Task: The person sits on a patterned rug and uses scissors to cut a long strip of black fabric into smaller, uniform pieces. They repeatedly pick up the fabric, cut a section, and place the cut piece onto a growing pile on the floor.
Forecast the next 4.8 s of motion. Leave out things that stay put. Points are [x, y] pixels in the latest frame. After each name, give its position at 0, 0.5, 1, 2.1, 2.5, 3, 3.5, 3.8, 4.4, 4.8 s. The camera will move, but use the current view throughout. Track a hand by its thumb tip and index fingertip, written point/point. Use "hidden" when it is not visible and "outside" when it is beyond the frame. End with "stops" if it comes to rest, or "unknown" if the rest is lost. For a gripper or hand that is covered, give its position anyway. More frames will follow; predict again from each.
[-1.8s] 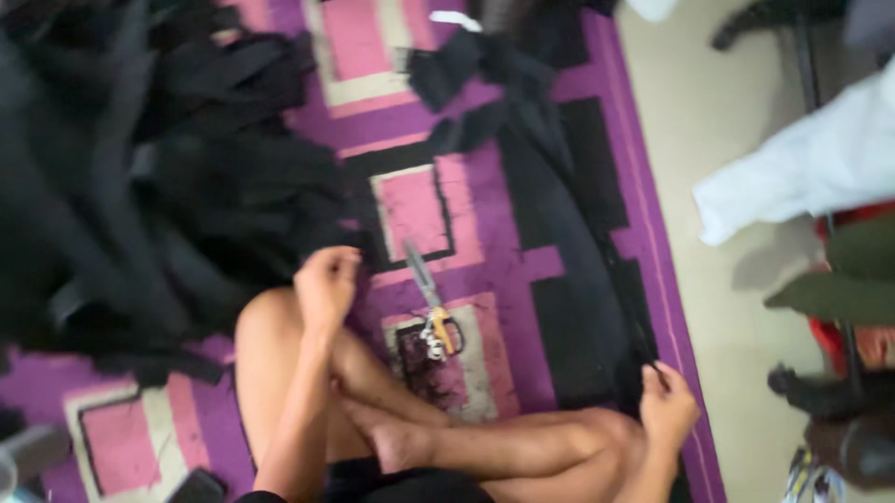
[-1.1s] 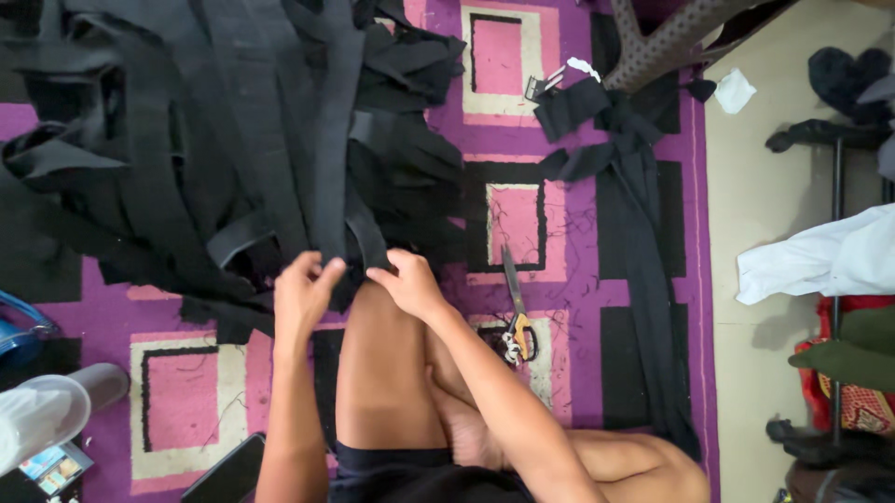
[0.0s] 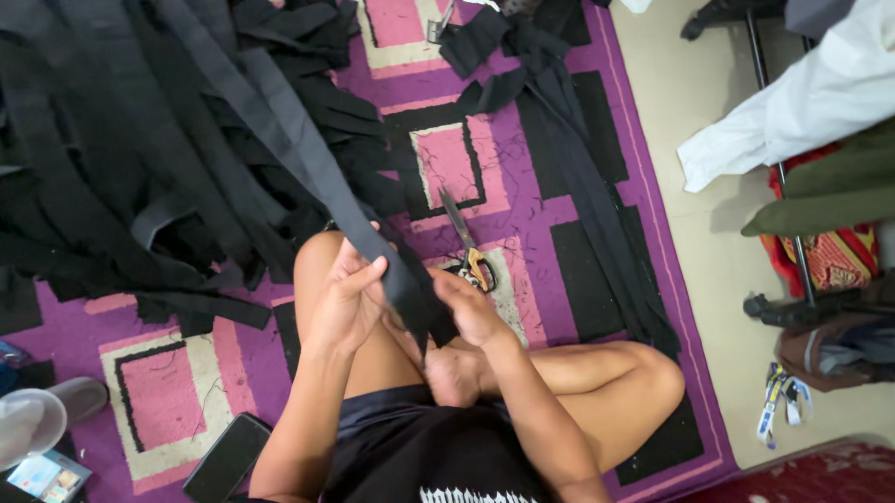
black fabric strip: [319, 170] [366, 231] [474, 283] [572, 201] [589, 188] hidden hidden hidden hidden hidden
black fabric strip: hidden hidden hidden hidden hidden [247, 149] [277, 186] [328, 212] [345, 211] [404, 289]
black fabric strip: hidden hidden hidden hidden hidden [216, 155] [261, 187] [298, 203] [302, 291] [302, 291]
left hand: [381, 261]/[372, 225] [397, 268]/[390, 276] [436, 237]/[438, 239] [488, 188]/[490, 183] [379, 226]/[373, 222] [293, 241]/[274, 240] [301, 260]/[293, 253] [323, 276]/[323, 280] [414, 289]/[408, 294] [313, 199]/[320, 183]
right hand: [436, 282]/[411, 273] [468, 349]/[449, 333] [528, 406]/[524, 398] [641, 315]/[654, 310] [469, 264]/[470, 252] [309, 220]/[311, 203] [348, 268]/[332, 220] [383, 278]/[375, 257] [434, 316]/[428, 280] [531, 390]/[519, 362]

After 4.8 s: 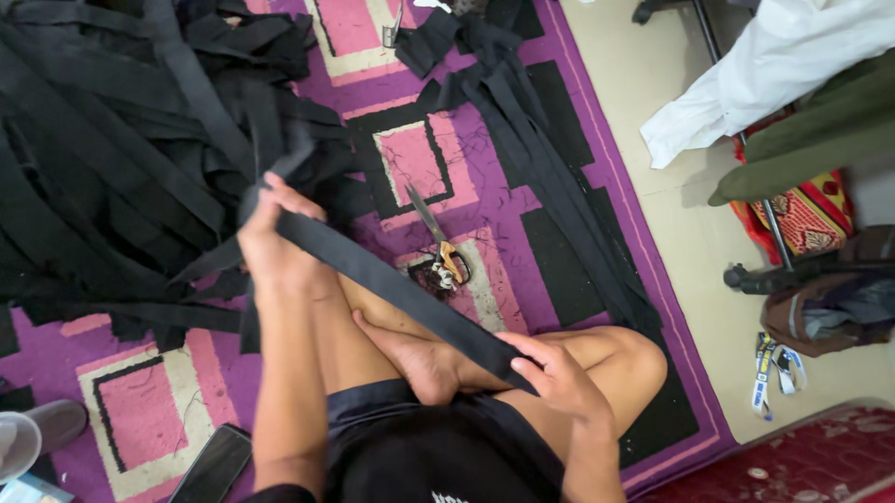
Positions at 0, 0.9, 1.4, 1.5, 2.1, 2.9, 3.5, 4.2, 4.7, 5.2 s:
black fabric strip: [371, 272] [540, 231] [544, 181] [544, 181] [544, 181] hidden hidden hidden hidden hidden
black fabric strip: [249, 307] [249, 307] [249, 307] [249, 307] [256, 231] [314, 282] [385, 299] [466, 329] [545, 346] [601, 272]
left hand: [270, 191]/[276, 175] [466, 146]/[458, 157] [441, 189]/[437, 194] [421, 203]/[417, 204] [235, 241]/[195, 238] [295, 285]/[303, 269] [364, 287]/[356, 306] [437, 320]/[441, 315] [457, 306]/[504, 249] [550, 308]/[553, 290]
right hand: [511, 363]/[496, 336] [646, 341]/[653, 336] [587, 284]/[591, 278] [561, 276]/[564, 269] [281, 302]/[275, 268] [362, 314]/[351, 304] [372, 358]/[372, 330] [554, 331]/[562, 325] [652, 353]/[686, 342] [677, 266]/[704, 242]

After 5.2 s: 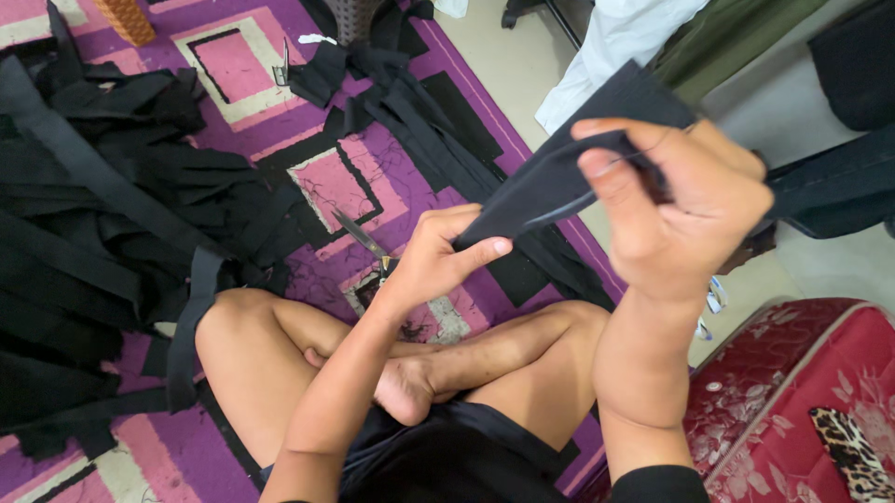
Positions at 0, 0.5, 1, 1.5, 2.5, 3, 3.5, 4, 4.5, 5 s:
black fabric strip: [538, 189] [651, 232] [500, 234] [503, 215] [423, 160] [423, 160] hidden hidden hidden hidden
black fabric strip: [91, 168] [91, 168] hidden hidden [230, 228] [200, 287] [219, 285] [224, 192] [317, 265] [380, 297]
left hand: [506, 245]/[504, 232] [448, 312]/[459, 326] [383, 206]/[402, 199] [434, 174]/[437, 156] [224, 242]/[206, 236] [104, 336]/[101, 332] [218, 284]/[215, 272] [200, 284]/[186, 262] [291, 272]/[299, 258] [388, 290]/[364, 245]
right hand: [590, 152]/[603, 130] [884, 154]/outside [613, 287]/[618, 282] [589, 290]/[595, 288] [290, 249]/[272, 212] [301, 240]/[296, 235] [249, 231]/[245, 223] [274, 208]/[276, 199] [369, 265]/[357, 252] [398, 355]/[385, 343]

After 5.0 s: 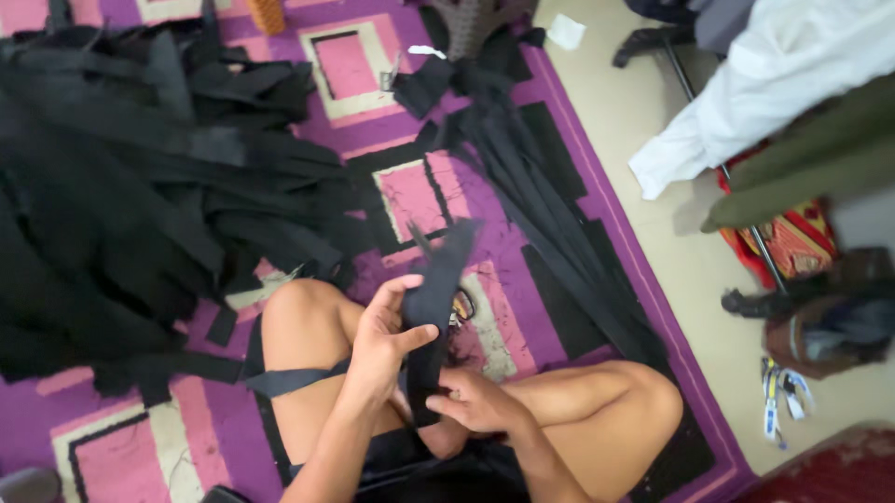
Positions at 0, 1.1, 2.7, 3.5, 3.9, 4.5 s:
black fabric strip: [427, 335] [508, 411] [760, 326] [539, 261] [522, 252] [523, 238]
left hand: [437, 332]/[423, 279] [484, 364]/[478, 330] [486, 310]/[492, 299] [474, 176]/[472, 179] [468, 216]/[469, 203] [322, 248]/[314, 242]
right hand: [430, 397]/[420, 380] [517, 360]/[520, 336] outside [617, 379]/[622, 374] [620, 348]/[633, 348] [368, 281]/[370, 265]

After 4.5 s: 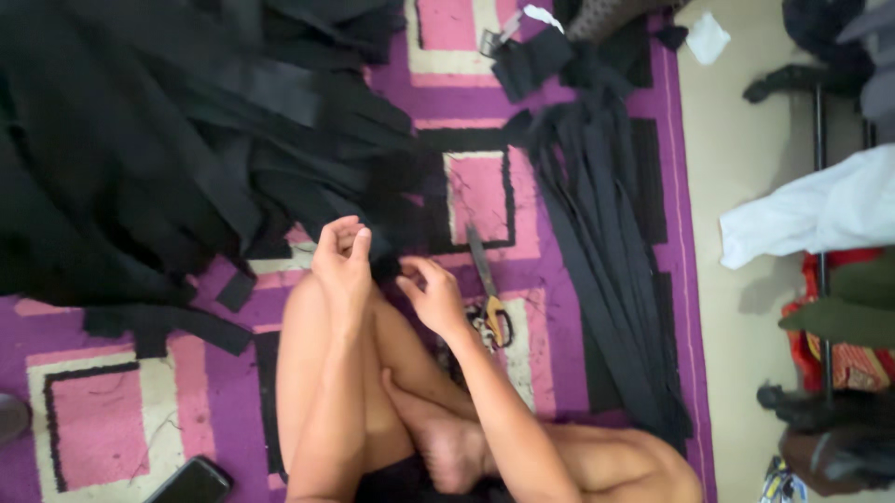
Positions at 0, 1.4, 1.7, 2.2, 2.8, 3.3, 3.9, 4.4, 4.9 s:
black fabric strip: [196, 154] [276, 226] [278, 238] [307, 234] [489, 347] [567, 267] [562, 283] [585, 266] [592, 283]
left hand: [359, 231]/[351, 221] [353, 266]/[364, 269] [354, 259]/[364, 261] [398, 311]/[416, 305] [395, 239]/[409, 225] [517, 138]/[521, 131] [512, 168]/[518, 160] [563, 162]/[562, 148] [608, 216]/[568, 183]
right hand: [400, 280]/[406, 260] [434, 297]/[425, 296] [452, 306]/[419, 315] [485, 384]/[488, 388] [627, 476]/[617, 466] [647, 437]/[650, 437] [632, 435]/[638, 432] [643, 434]/[656, 431] [604, 357]/[636, 336]

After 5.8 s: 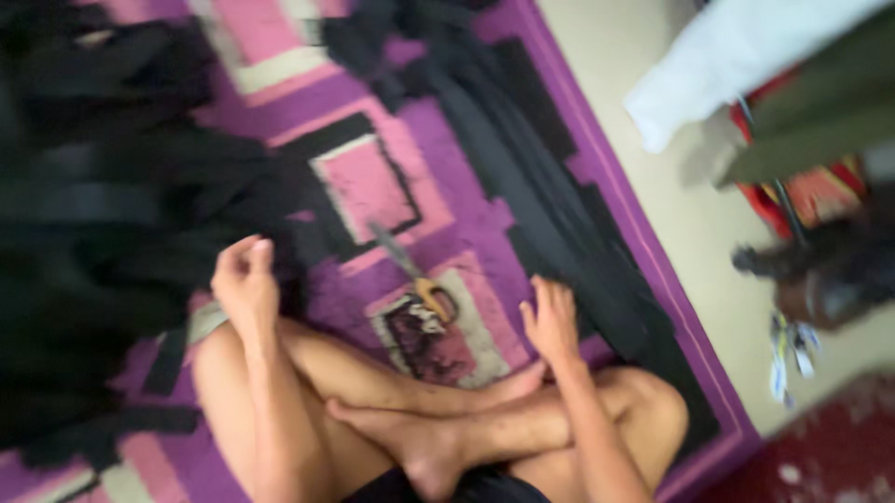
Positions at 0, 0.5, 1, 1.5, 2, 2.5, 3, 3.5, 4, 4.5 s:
black fabric strip: hidden [51, 224] [113, 211] [210, 269] [206, 308] [300, 301] [386, 344] [425, 367] [405, 365] [412, 367]
left hand: [271, 242]/[267, 240] [123, 287]/[112, 292] [191, 254]/[177, 230] [133, 260]/[157, 239] outside [193, 298]/[151, 253] [402, 421]/[434, 385] [430, 447]/[452, 398] [487, 423]/[486, 406] [517, 452]/[512, 431]
right hand: [521, 302]/[533, 276] [221, 269]/[206, 227] [231, 268]/[240, 236] [389, 360]/[390, 344] [444, 365]/[442, 349] [478, 361]/[482, 347] [470, 419]/[470, 391] [510, 428]/[513, 421] [514, 450]/[524, 428] [530, 441]/[531, 417]

